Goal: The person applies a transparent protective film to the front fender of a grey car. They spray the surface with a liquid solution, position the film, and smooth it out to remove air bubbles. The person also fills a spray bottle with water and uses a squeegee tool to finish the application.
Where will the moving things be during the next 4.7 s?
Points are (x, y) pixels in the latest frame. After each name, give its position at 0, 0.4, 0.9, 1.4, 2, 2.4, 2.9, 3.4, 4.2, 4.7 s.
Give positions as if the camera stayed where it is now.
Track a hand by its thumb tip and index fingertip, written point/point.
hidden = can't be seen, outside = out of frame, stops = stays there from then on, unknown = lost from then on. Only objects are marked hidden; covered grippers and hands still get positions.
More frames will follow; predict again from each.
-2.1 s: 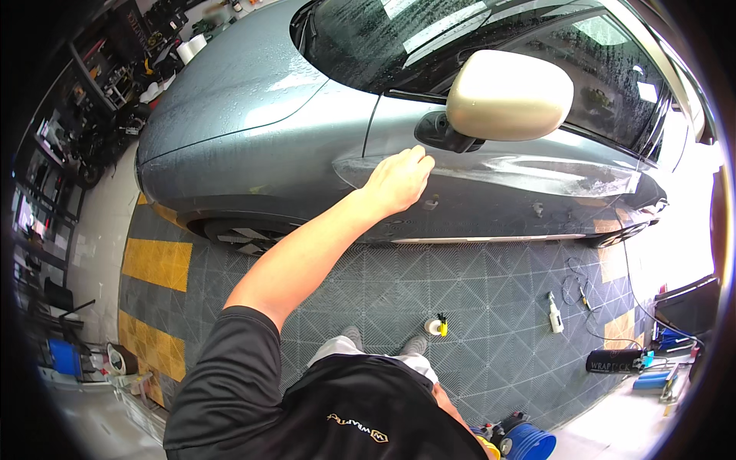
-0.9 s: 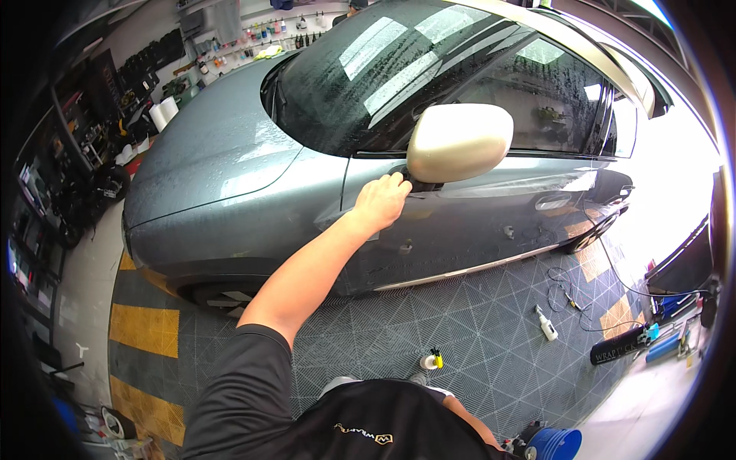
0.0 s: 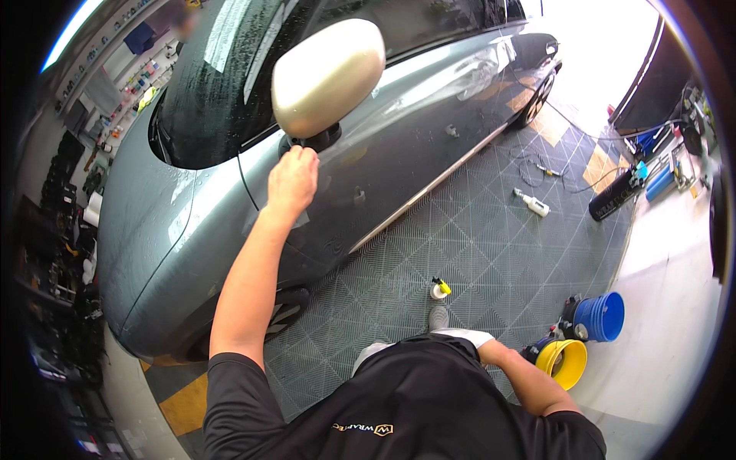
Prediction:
transparent protective film: (385, 124) (376, 129) (346, 126) (348, 123) (375, 123) (344, 123) (385, 127) (356, 130) (367, 147) (381, 153)
slim silver utility knife: hidden hidden hidden (473, 269) (339, 163) (336, 159) (349, 160) (362, 161) hidden hidden
left hand: (315, 161)/(311, 161) (311, 179)/(304, 181) (298, 167)/(300, 161) (299, 158)/(304, 154) (317, 161)/(320, 156) (301, 148)/(303, 143) (317, 185)/(324, 174) (260, 181)/(260, 179) (327, 69)/(290, 48) (400, 86)/(337, 37)
right hand: (447, 342)/(437, 340) (471, 359)/(468, 357) (510, 374)/(506, 371) (481, 279)/(477, 278) (328, 161)/(323, 155) (322, 164)/(315, 159) (331, 164)/(324, 156) (354, 156)/(351, 148) (363, 150)/(357, 146) (350, 151)/(344, 149)

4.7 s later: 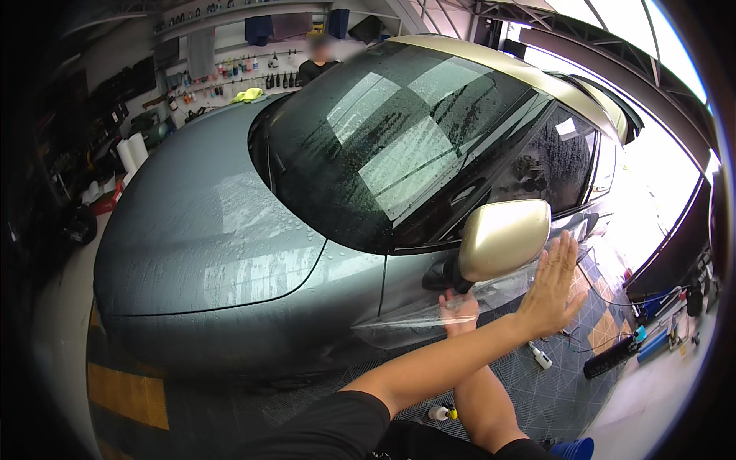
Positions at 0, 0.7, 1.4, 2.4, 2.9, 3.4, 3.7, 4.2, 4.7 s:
transparent protective film: (492, 301) (496, 287) (493, 292) (497, 289) (499, 277) (488, 281) (480, 281) (482, 284) (489, 286)
slim silver utility knife: hidden hidden hidden (451, 298) (456, 291) (464, 285) (470, 286) (479, 290) (478, 304)
left hand: (583, 293)/(570, 239) (608, 270)/(596, 223) (490, 349)/(495, 322) (430, 339)/(432, 317) (415, 296)/(418, 289) (374, 290)/(372, 288) (364, 297)/(360, 294) (373, 297)/(373, 294) (373, 315)/(374, 312)
right hand: (468, 288)/(462, 283) (469, 285)/(464, 280) (470, 288)/(462, 281) (453, 289)/(450, 281) (455, 289)/(452, 281) (457, 291)/(454, 281) (463, 288)/(461, 278) (473, 287)/(472, 282) (469, 300)/(469, 293)

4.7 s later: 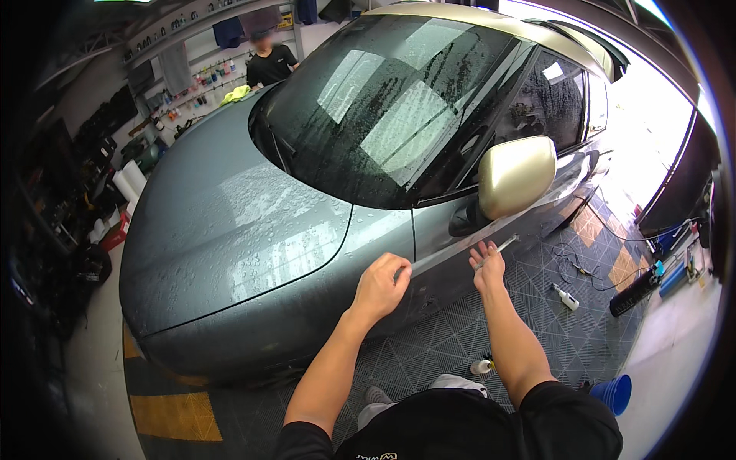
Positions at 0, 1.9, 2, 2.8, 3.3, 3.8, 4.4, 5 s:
slim silver utility knife: (498, 250) (492, 296) (494, 299) (226, 452) (137, 421) (94, 348) (102, 241) (137, 194)
left hand: (407, 270)/(407, 267) (366, 283)/(355, 270) (363, 291)/(352, 278) outside outside (113, 393)/(116, 394) (108, 307)/(109, 309) (127, 219)/(128, 220)
right hand: (489, 246)/(487, 241) (486, 304)/(478, 298) (485, 308)/(477, 302) (234, 457)/(231, 454) (144, 421)/(143, 423) (98, 348)/(97, 347) (103, 244)/(104, 243) (135, 195)/(137, 195)

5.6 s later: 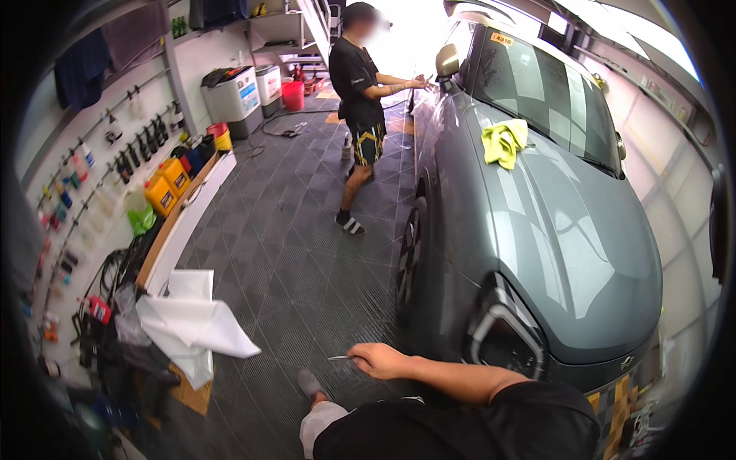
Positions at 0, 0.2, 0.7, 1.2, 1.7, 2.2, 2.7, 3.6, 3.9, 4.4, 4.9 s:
slim silver utility knife: (342, 358) (322, 306) (334, 180) (326, 177) (319, 241) (249, 385) (281, 456) outside outside (628, 432) (625, 396)
left hand: outside (248, 397)/(251, 401) (252, 235)/(251, 235) (261, 192)/(261, 194) (305, 193)/(301, 194) (329, 285)/(330, 285) (391, 404)/(393, 400) unknown
right hand: (356, 362)/(350, 358) (334, 311)/(330, 307) (340, 183)/(339, 182) (326, 178)/(329, 181) (312, 239)/(316, 246) (242, 381)/(242, 382) (274, 450)/(275, 450) outside outside (626, 441)/(625, 442) (626, 399)/(625, 401)

